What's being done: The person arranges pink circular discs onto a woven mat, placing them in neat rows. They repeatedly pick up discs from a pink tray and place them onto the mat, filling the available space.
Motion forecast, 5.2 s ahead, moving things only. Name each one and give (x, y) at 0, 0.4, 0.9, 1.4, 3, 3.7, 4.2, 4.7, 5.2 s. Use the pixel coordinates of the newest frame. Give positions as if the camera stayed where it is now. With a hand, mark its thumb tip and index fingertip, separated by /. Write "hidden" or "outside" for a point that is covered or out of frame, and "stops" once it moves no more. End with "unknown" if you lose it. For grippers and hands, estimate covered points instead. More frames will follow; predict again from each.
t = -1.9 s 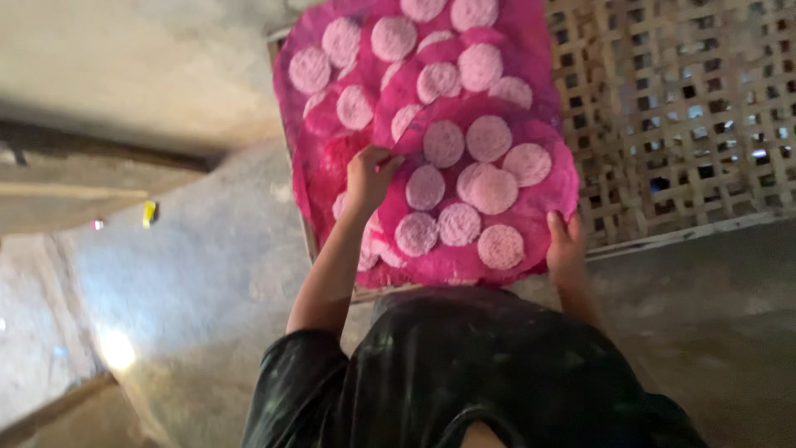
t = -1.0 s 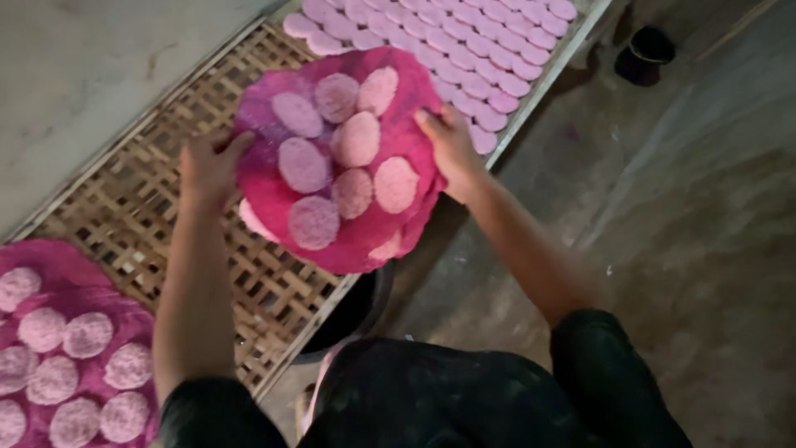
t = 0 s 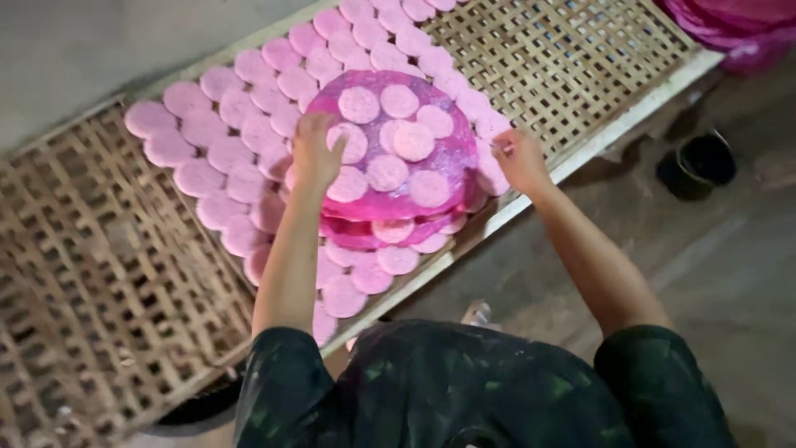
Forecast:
pink disc: (434, 121) (400, 105) (473, 24) (438, 16) outside stops
pink disc: (413, 141) (413, 141) (408, 107) (442, 66) outside stops
pink disc: (399, 101) (399, 101) (399, 101) (399, 101) (483, 68) (499, 42) (525, 13) stops
pink disc: (358, 105) (358, 105) (358, 105) (358, 105) (358, 105) (337, 76) (497, 97) (520, 66) (536, 46)
pink disc: (391, 136) (391, 136) (391, 136) (391, 136) (391, 136) (391, 136) (370, 113) (440, 100) (521, 112)
pink disc: (429, 188) (429, 188) (429, 188) (429, 188) (429, 188) (429, 188) (429, 188) (429, 188) (376, 181)
left hand: (344, 139)/(332, 119) (365, 138)/(347, 117) (368, 134)/(359, 124) (381, 126)/(368, 119) (318, 89)/(305, 75) (319, 99)/(303, 82) (367, 134)/(343, 108) (417, 149)/(409, 137) (348, 194)/(330, 183)
right hand: (493, 153)/(495, 144) (412, 126)/(404, 109) (472, 34)/(472, 24) (436, 26)/(439, 23) (477, 77)/(465, 71) (472, 79)/(475, 58) (487, 115)/(477, 106) (485, 123)/(480, 112) (504, 148)/(504, 137)

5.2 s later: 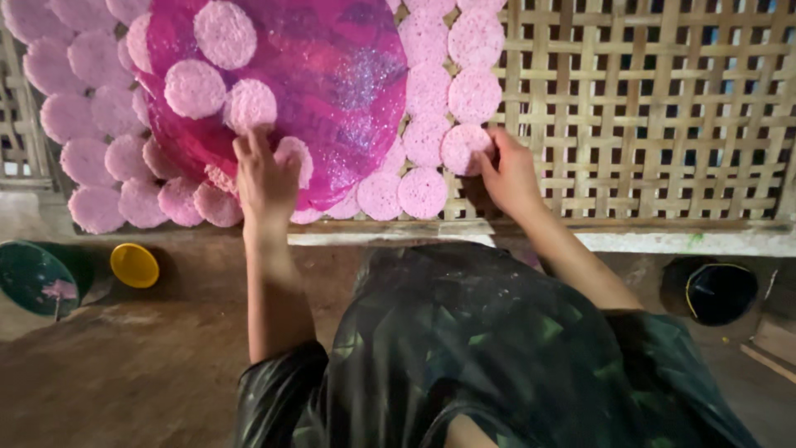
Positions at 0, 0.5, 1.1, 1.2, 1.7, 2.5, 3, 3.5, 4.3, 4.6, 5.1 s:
round magenta printed sheet: (280, 81) (280, 81) (280, 81) (280, 81) (280, 81) (280, 81) (280, 81) (280, 81) (280, 81) (257, 85) (545, 111)
pink disc: (294, 162) (451, 204) (466, 190) (473, 192) (454, 196) stops
pink disc: (225, 34) (225, 34) (218, 38) (224, 34) (525, 14) outside outside stops
pink disc: (251, 106) (251, 106) (251, 106) (251, 106) (251, 106) (251, 106) (314, 65) (487, 11) outside stops
pink disc: (195, 88) (195, 88) (195, 88) (195, 88) (195, 88) (195, 88) (195, 88) (197, 109) (477, 59) (491, 51) (480, 51)
left hand: (284, 153)/(267, 134) (438, 201)/(432, 170) (212, 41)/(157, 1) (217, 32)/outside (493, 30)/outside (244, 96)/(213, 87) (344, 95)/(313, 61) (192, 122)/(165, 95) (432, 115)/(411, 73) (388, 105)/(380, 92) (344, 58)/(326, 31)
right hand: (479, 155)/(484, 141) (468, 185)/(452, 177) (468, 177)/(476, 158) (472, 171)/(481, 153) (513, 41)/(508, 25) outside (383, 82)/(370, 77) (495, 14)/outside (483, 73)/(480, 55) (493, 63)/(510, 31) unknown

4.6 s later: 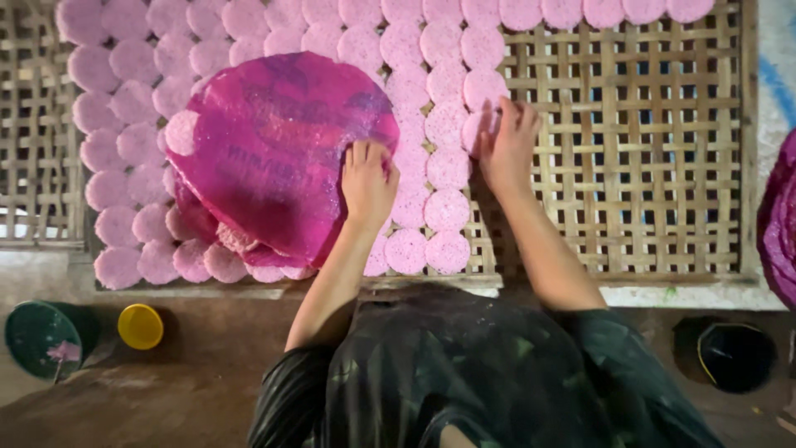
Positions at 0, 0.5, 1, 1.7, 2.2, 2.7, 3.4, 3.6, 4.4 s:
round magenta printed sheet: (284, 156) (526, 180) (765, 204) outside stops
pink disc: hidden (342, 124) (319, 125) (480, 174) (488, 172) stops
pink disc: hidden hidden (312, 171) (324, 168) (370, 163) (472, 225) (485, 185) stops
pink disc: hidden hidden (309, 214) (309, 214) (309, 214) (326, 210) (481, 238) (481, 248) (479, 218)
pink disc: hidden (293, 99) (293, 99) (293, 99) (293, 99) (293, 99) (293, 99) (290, 89) (501, 90)
left hand: (393, 167)/(387, 156) (356, 128)/(342, 107) (324, 120)/(298, 102) (316, 168)/(296, 147) (373, 171)/(369, 165) (318, 201)/(320, 189) (451, 242)/(448, 213) (308, 105)/(284, 77) (325, 97)/(308, 64)

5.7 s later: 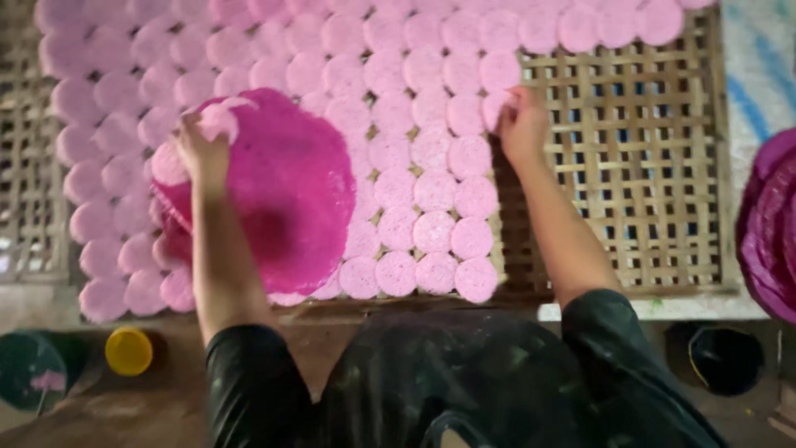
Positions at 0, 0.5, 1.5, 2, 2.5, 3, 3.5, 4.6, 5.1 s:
folded magenta sheet: (264, 189) (264, 189) (264, 189) (256, 189) (319, 187) (721, 180) hidden hidden hidden
pink disc: (218, 123) (411, 125) (508, 158) (508, 158) hidden hidden hidden hidden hidden
pink disc: (169, 163) (169, 163) (389, 191) (513, 202) (511, 191) stops
pink disc: hidden hidden hidden hidden hidden (315, 173) (305, 165) (508, 237) (497, 236)
pink disc: hidden hidden hidden hidden hidden hidden (303, 214) (308, 217) (494, 273)
left hand: (222, 134)/(198, 119) (403, 145)/(393, 96) (377, 186)/(378, 162) (355, 223)/(339, 190) (380, 211)/(381, 202) (331, 181)/(324, 158) (301, 167)/(287, 155) (308, 220)/(303, 234) (284, 183)/(274, 166)
right hand: (508, 109)/(513, 89) (439, 127)/(424, 124) (432, 192)/(423, 179) (526, 201)/(530, 189) (469, 210)/(464, 195) (720, 183)/(738, 178) (643, 194)/(660, 182) (504, 226)/(519, 205) (493, 274)/(495, 254)

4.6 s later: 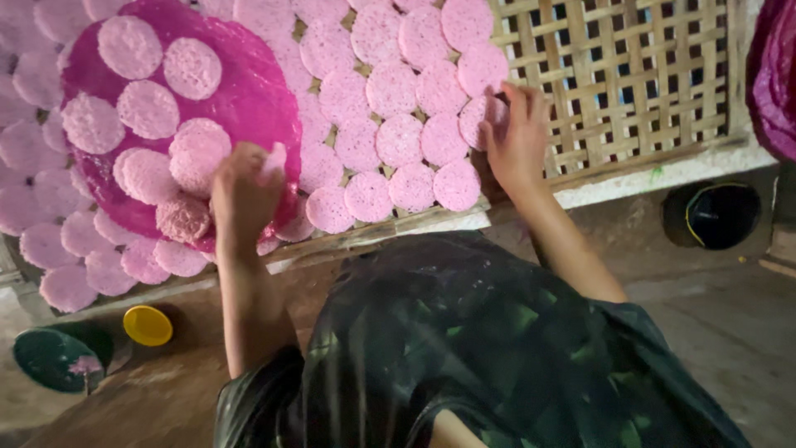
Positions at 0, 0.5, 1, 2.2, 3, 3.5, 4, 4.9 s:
pink disc: (481, 122) (461, 110) (461, 110) hidden hidden hidden hidden hidden
pink disc: (272, 164) (484, 186) (493, 126) hidden hidden hidden hidden hidden
pink disc: (199, 165) (199, 165) (200, 170) outside outside stops
pink disc: (203, 134) (203, 134) (203, 134) (265, 185) outside outside stops
pink disc: (148, 109) (148, 109) (148, 109) (148, 109) (158, 113) (244, 60) outside outside
pink disc: (192, 68) (192, 68) (192, 68) (192, 68) (192, 68) (192, 68) (192, 68) outside
left hand: (271, 166)/(270, 183) (231, 128)/(215, 110) (194, 163)/(190, 143) (259, 196)/(246, 184) (176, 105)/(133, 91) (247, 78)/(253, 85) (202, 110)/(158, 95) (146, 77)/(106, 66)
right hand: (485, 128)/(498, 100) (483, 186)/(482, 164) (470, 153)/(471, 130) outside outside (382, 41)/(365, 55) outside outside

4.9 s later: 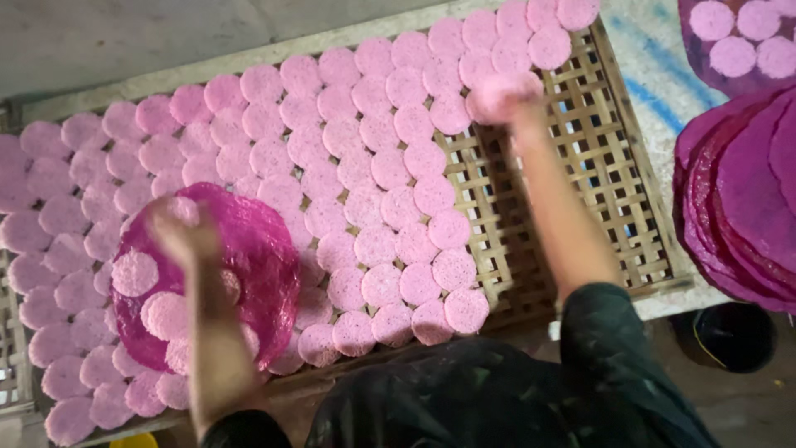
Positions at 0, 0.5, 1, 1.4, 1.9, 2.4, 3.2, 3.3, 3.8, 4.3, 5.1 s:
pink disc: (500, 97) (549, 77) (531, 82) (531, 82) (531, 82) (531, 82) hidden hidden hidden hidden hidden
pink disc: (182, 212) (180, 226) (345, 161) (554, 30) (562, 34) (562, 34) hidden hidden hidden hidden hidden
pink disc: (228, 286) (228, 286) (228, 286) (209, 279) (207, 278) (488, 87) hidden hidden hidden hidden hidden
pink disc: (246, 341) (246, 341) (246, 341) (246, 341) (246, 341) (246, 341) (231, 302) (234, 289) (338, 211) (464, 115) (465, 117)
pink disc: (167, 315) (167, 315) (167, 315) (167, 315) (167, 315) (167, 315) (167, 315) (167, 315) (167, 315) (195, 263) (436, 159)
left hand: (198, 204)/(169, 198) (182, 234)/(164, 235) (333, 193)/(321, 171) (212, 280)/(185, 275) (207, 285)/(199, 281) (247, 241)/(226, 227) (232, 288)/(220, 274) (236, 286)/(223, 270) (308, 251)/(302, 232) (203, 263)/(173, 259) (245, 262)/(222, 250)
right hand: (505, 95)/(516, 81) (560, 76)/(573, 53) (353, 155)/(345, 152) (566, 34)/(573, 15) (512, 63)/(516, 47) (487, 115)/(496, 96) (429, 121)/(423, 105) (399, 163)/(390, 150) (368, 209)/(363, 200) (474, 117)/(480, 109) (458, 162)/(457, 141)

